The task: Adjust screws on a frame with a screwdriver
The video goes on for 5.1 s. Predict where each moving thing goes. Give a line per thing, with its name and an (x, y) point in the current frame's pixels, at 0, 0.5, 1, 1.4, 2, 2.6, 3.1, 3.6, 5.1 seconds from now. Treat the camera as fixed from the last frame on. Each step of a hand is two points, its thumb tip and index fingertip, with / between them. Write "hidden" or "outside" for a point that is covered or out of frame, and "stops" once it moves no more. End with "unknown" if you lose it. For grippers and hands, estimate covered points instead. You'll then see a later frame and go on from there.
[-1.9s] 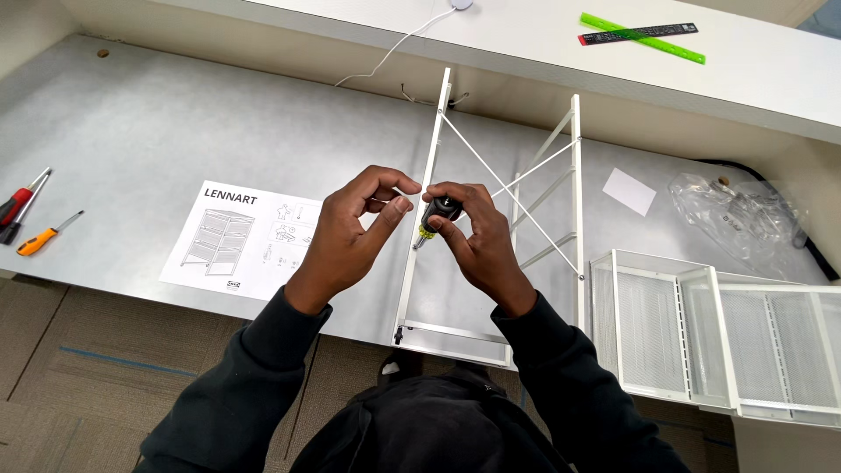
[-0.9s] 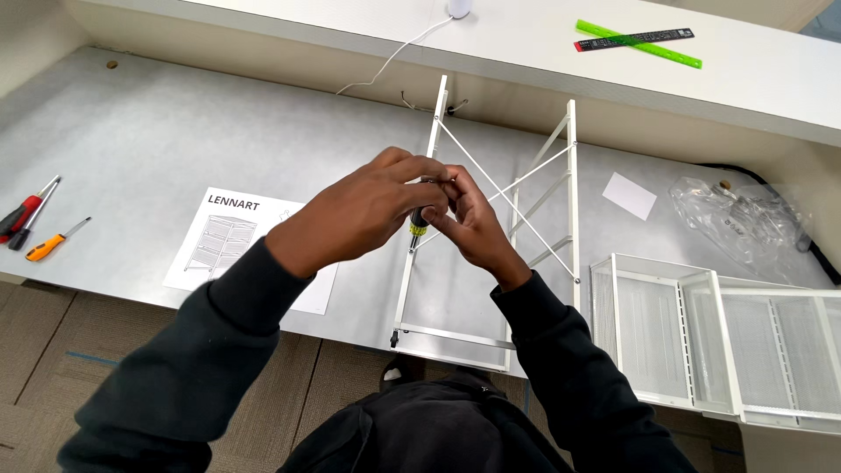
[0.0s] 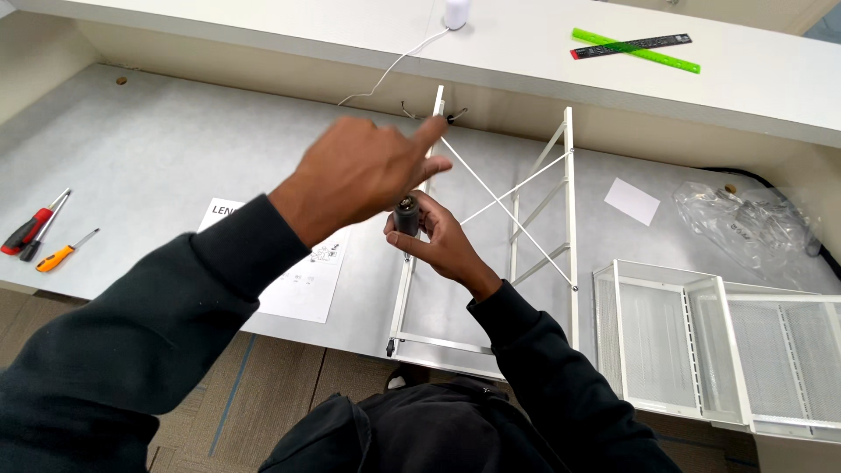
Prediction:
black and yellow screwdriver: (407, 219) (413, 225) (416, 218) (425, 216) (460, 231) (484, 238) (499, 264) (525, 303) (630, 277)
left hand: (440, 165)/(435, 134) (386, 215)/(419, 209) (421, 163)/(420, 147) (380, 221)/(390, 206) (406, 265)/(408, 259) (409, 260)/(407, 260) (323, 291)/(321, 289) (316, 280)/(309, 281) (530, 276)/(529, 267)
right hand: (388, 240)/(389, 208) (391, 236)/(388, 208) (386, 234)/(388, 206) (400, 222)/(401, 209) (459, 219)/(452, 215) (502, 229)/(489, 224) (523, 260)/(506, 253) (553, 301)/(536, 291) (630, 281)/(624, 262)

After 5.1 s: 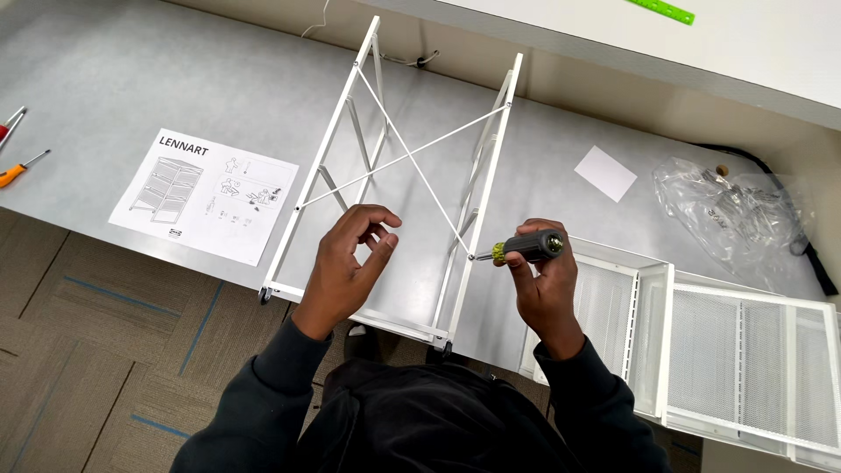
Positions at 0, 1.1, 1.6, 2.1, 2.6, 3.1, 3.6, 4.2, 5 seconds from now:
black and yellow screwdriver: (520, 248) (492, 248) (493, 233) (494, 238) (495, 236) (479, 224) (483, 227) (486, 216) (541, 216)
left hand: (393, 234)/(398, 223) (472, 229)/(502, 242) (513, 215)/(526, 198) (481, 218)/(516, 220) (482, 211)/(516, 217) (554, 149)/(532, 124) (466, 208)/(496, 207) (452, 162)/(466, 142) (468, 265)/(477, 259)
right hand: (514, 253)/(523, 231) (485, 254)/(474, 238) (473, 246)/(470, 216) (469, 245)/(466, 208) (468, 240)/(467, 200) (456, 241)/(465, 235) (461, 238)/(455, 210) (462, 236)/(456, 209) (530, 211)/(533, 186)

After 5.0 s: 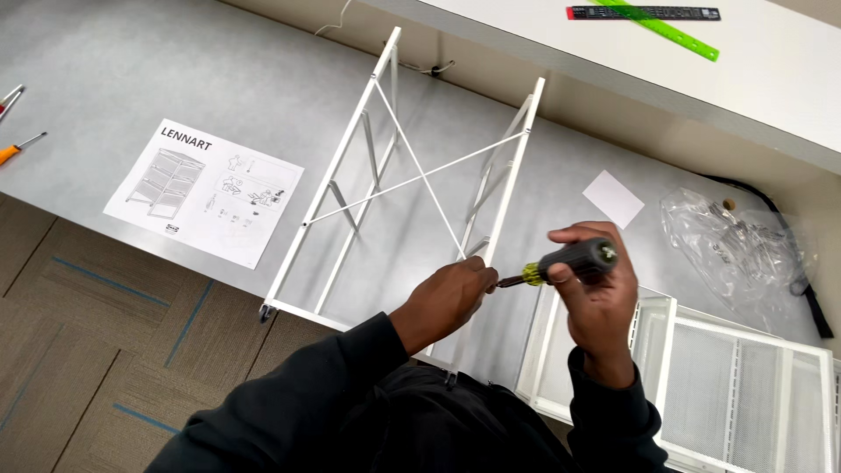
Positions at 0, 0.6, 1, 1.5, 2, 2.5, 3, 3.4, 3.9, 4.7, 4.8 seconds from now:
black and yellow screwdriver: (562, 265) (491, 284) (455, 306) (417, 309) (426, 323) (452, 346) (511, 307) (544, 274) (365, 207) (281, 195) (290, 200)
white metal drawer frame: (418, 206) (418, 206) (418, 206) (418, 208) (423, 217) (443, 239) (416, 229) (420, 228) (437, 247) stops
small screw: (373, 78) (373, 78) (373, 78) (373, 78) (355, 101) (358, 140) (326, 156) (337, 183) (322, 223) hidden hidden
small screw: (527, 131) (527, 131) (527, 131) (527, 131) (515, 123) (511, 120) (469, 100) (453, 94) (427, 114) stops
left hand: (477, 295)/(487, 290) (260, 229)/(262, 225) (262, 241)/(266, 234) (300, 214)/(335, 224) (357, 276)/(361, 279) (381, 236)/(385, 223) (371, 257)/(375, 256) (391, 276)/(395, 278) (318, 264)/(325, 266) (256, 210)/(270, 178) (270, 208)/(285, 188)
right hand: (553, 260)/(556, 231) (496, 275)/(497, 261) (460, 295)/(465, 286) (419, 301)/(430, 291) (444, 321)/(448, 307) (476, 353)/(478, 334) (545, 311)/(541, 293) (575, 264)/(578, 260) (369, 196)/(391, 176) (276, 205)/(277, 180) (275, 206)/(278, 189)

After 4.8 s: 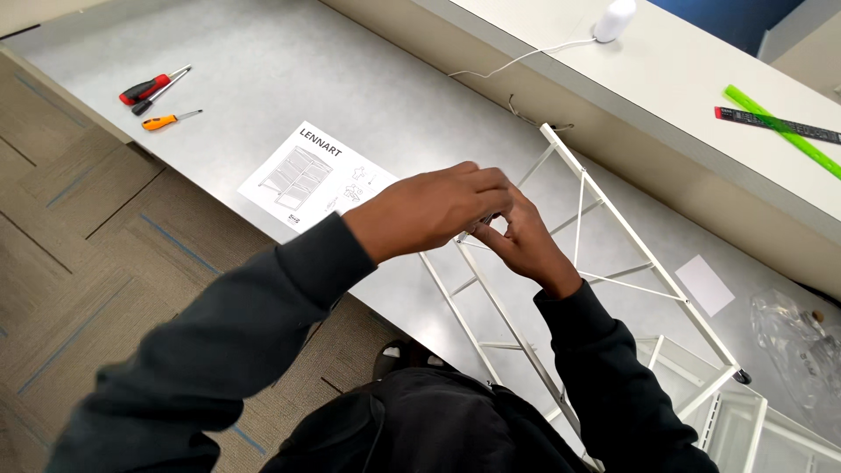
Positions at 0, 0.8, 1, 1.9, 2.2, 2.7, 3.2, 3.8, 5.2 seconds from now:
black and yellow screwdriver: (484, 219) (491, 210) (488, 211) (479, 199) (484, 205) (531, 226) (494, 222) stops
left hand: (470, 222)/(494, 210) (535, 131)/(538, 74) (474, 198)/(501, 200) (439, 205)/(446, 181) (456, 246)/(455, 235) (450, 247)/(454, 243) (454, 250)/(457, 240) (493, 203)/(520, 177) (460, 247)/(466, 241)
right hand: (462, 221)/(466, 207) (462, 212)/(470, 204) (458, 214)/(462, 186) (455, 209)/(458, 186) (461, 212)/(464, 180) (527, 222)/(527, 198) (478, 225)/(489, 193) (472, 225)/(483, 190) (469, 213)/(482, 200)

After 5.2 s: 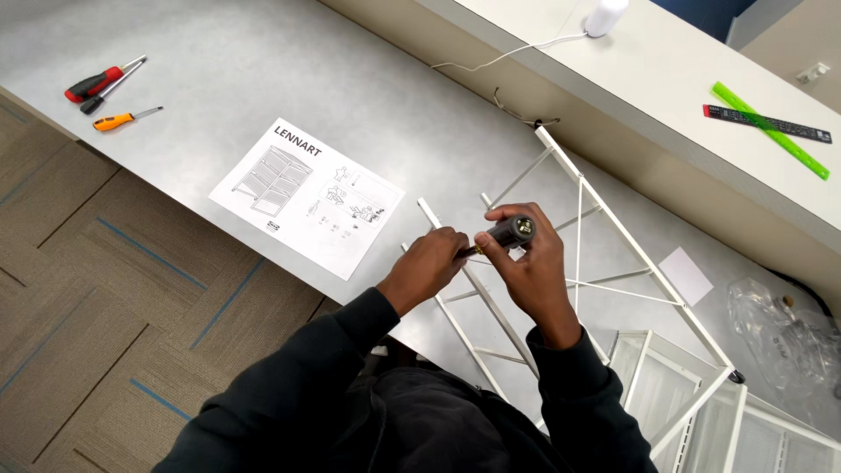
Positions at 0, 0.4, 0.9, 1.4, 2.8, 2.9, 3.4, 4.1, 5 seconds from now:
black and yellow screwdriver: (502, 236) (545, 268) (570, 308) (661, 199) (625, 154) (626, 155) (625, 155) (636, 151) (637, 149)
left hand: (459, 259)/(465, 252) (410, 251)/(408, 247) (351, 245)/(339, 237) (401, 219)/(400, 210) (618, 153)/(653, 141) (622, 145)/(653, 144) (629, 134)/(635, 136) (720, 86)/(710, 54) (705, 71)/(701, 58)
right hand: (475, 233)/(488, 218) (557, 253)/(552, 250) (597, 301)/(588, 296) (671, 186)/(681, 186) (607, 164)/(609, 153) (607, 163)/(607, 150) (613, 152)/(615, 138) (606, 147)/(615, 140) (607, 142)/(617, 137)

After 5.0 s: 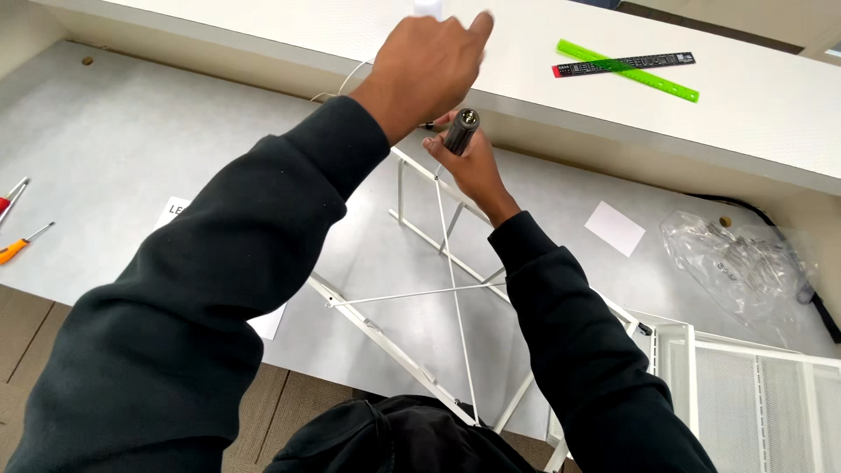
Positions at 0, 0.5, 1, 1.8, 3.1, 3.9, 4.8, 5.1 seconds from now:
black and yellow screwdriver: (459, 135) (460, 141) (495, 160) (524, 198) (558, 223) (556, 245) (510, 321) (484, 329)
left hand: (475, 47)/(468, 35) (439, 185)/(435, 173) (435, 178)/(433, 177) (440, 170)/(438, 172) (437, 177)/(432, 173) (386, 153)/(384, 166) (268, 294)/(267, 303) (260, 309)/(267, 309)
right hand: (425, 139)/(438, 129) (434, 137)/(450, 136) (479, 147)/(485, 148) (539, 178)/(526, 180) (580, 205)/(563, 207) (574, 227)/(559, 231) (533, 305)/(515, 305) (508, 316)/(489, 313)

